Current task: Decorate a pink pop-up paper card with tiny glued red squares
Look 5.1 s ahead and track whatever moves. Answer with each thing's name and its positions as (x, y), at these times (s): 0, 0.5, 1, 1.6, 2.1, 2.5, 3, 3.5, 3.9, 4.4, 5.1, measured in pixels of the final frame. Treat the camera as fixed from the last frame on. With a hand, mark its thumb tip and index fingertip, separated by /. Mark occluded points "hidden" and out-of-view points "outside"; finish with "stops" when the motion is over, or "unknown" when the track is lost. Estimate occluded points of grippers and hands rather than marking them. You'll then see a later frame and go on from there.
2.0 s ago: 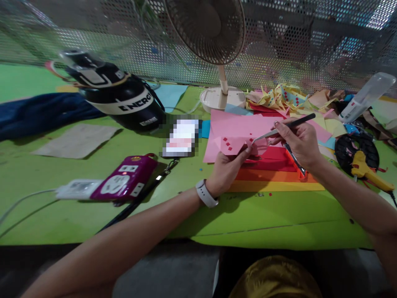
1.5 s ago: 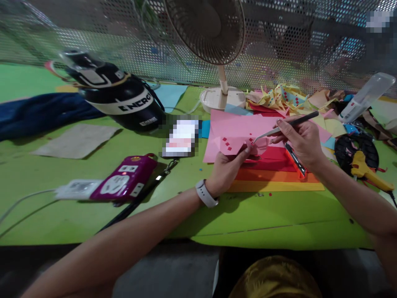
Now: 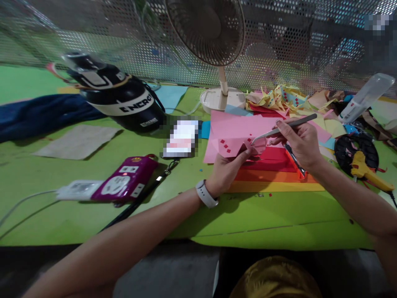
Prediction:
right hand: (275, 122)/(274, 130) (277, 121)/(275, 129) (276, 122)/(274, 130) (277, 120)/(275, 127) (275, 123)/(275, 130) (277, 121)/(275, 129) (275, 122)/(275, 130) (280, 119)/(279, 127) (285, 113)/(283, 125) (279, 125)/(277, 132) (278, 126)/(276, 133)

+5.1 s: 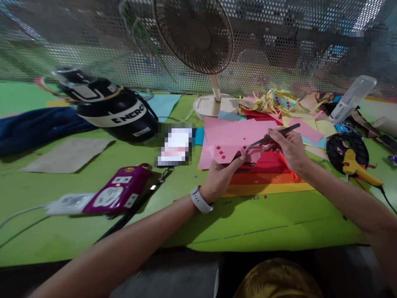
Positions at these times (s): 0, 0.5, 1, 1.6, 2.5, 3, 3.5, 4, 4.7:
metal tweezers: (273, 137) (273, 137) (272, 137) (293, 119) (290, 148) stops
yellow hot glue gun: (355, 168) (355, 168) (355, 168) (355, 168) (355, 168) (355, 168) (354, 166) (354, 167) (304, 156)
right hand: (268, 129)/(267, 136) (268, 129)/(268, 136) (268, 130)/(268, 136) (289, 113)/(283, 119) (300, 153)/(286, 148) (320, 142)/(313, 141) (358, 176)/(357, 171) (359, 173)/(356, 167) (295, 166)/(302, 159)

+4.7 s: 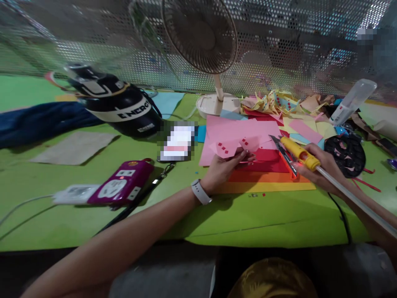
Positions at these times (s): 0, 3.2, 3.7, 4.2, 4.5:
yellow hot glue gun: (301, 155) hidden hidden (281, 165) (279, 166)

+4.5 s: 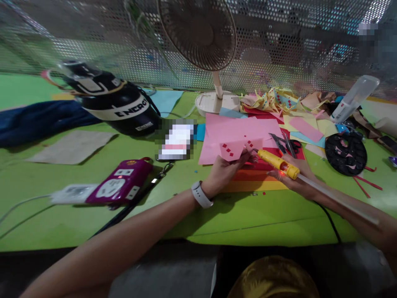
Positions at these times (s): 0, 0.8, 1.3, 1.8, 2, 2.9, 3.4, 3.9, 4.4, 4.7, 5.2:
pink pop-up paper card: (239, 148) (233, 142) (232, 142) (231, 142) (231, 141) (225, 138) (226, 138) (234, 144) (227, 141) stops
metal tweezers: (289, 144) (289, 144) (289, 144) (291, 146) (296, 142) (280, 130) (275, 129) (283, 141) (287, 128) (279, 134) (276, 138)
yellow hot glue gun: (280, 165) (347, 163) (340, 162) (347, 167) stops
left hand: (254, 155)/(252, 153) (245, 146)/(244, 144) (245, 147)/(244, 144) (244, 147)/(241, 145) (242, 147)/(240, 146) (239, 143)/(237, 146) (237, 143)/(236, 146) (246, 150)/(243, 153) (241, 146)/(238, 148) stops
right hand: (271, 170)/(281, 172) (340, 168)/(350, 153) (327, 159)/(326, 154) (294, 156)/(298, 158) (300, 145)/(300, 145) (273, 140)/(278, 149) (269, 133)/(266, 137) (276, 141)/(276, 145) (281, 127)/(279, 132) (273, 134)/(270, 136) (271, 134)/(269, 137)

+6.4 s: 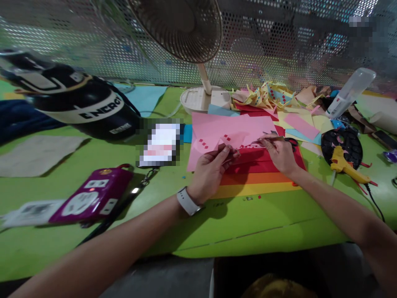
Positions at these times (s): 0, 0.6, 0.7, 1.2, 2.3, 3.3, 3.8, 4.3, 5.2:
pink pop-up paper card: (218, 142) (218, 142) (218, 143) (225, 148) stops
metal tweezers: (272, 140) (273, 140) (275, 139) (276, 149) (273, 157) (276, 154) (274, 144) stops
tiny red paper square: hidden hidden (252, 143) (242, 150) stops
left hand: (232, 146)/(230, 149) (233, 146)/(231, 148) (233, 146)/(230, 149) (241, 154)/(241, 156) (244, 157)/(243, 156) (244, 156)/(243, 159) (244, 157)/(243, 158) (243, 157)/(240, 161) (243, 157)/(237, 163)
right hand: (261, 137)/(257, 143) (263, 138)/(259, 142) (267, 136)/(262, 140) (268, 148)/(260, 150) (263, 157)/(255, 154) (266, 155)/(259, 152) (269, 142)/(267, 144) (271, 139)/(269, 141) (273, 138)/(269, 140)

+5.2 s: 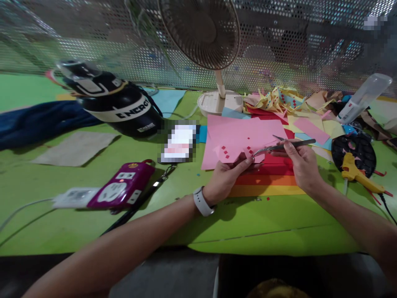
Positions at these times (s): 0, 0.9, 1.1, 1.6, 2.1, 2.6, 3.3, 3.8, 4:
pink pop-up paper card: (239, 151) (240, 151) (240, 151) (240, 151) (241, 151) (243, 153) (253, 160) stops
metal tweezers: (284, 147) (285, 146) (283, 147) (297, 135) (284, 150) (280, 163) hidden hidden hidden
left hand: (254, 159)/(248, 164) (255, 160)/(250, 162) (255, 160)/(249, 164) (255, 160)/(252, 162) (255, 160)/(254, 161) (258, 163)/(255, 163) (265, 178)/(265, 173) (264, 170)/(264, 169) (264, 170)/(263, 170)
right hand: (284, 142)/(280, 143) (285, 141)/(279, 143) (283, 142)/(278, 144) (299, 129)/(291, 133) (284, 149)/(274, 145) (288, 153)/(273, 149) (261, 158)/(266, 168) (259, 162)/(267, 164) (270, 151)/(272, 163)

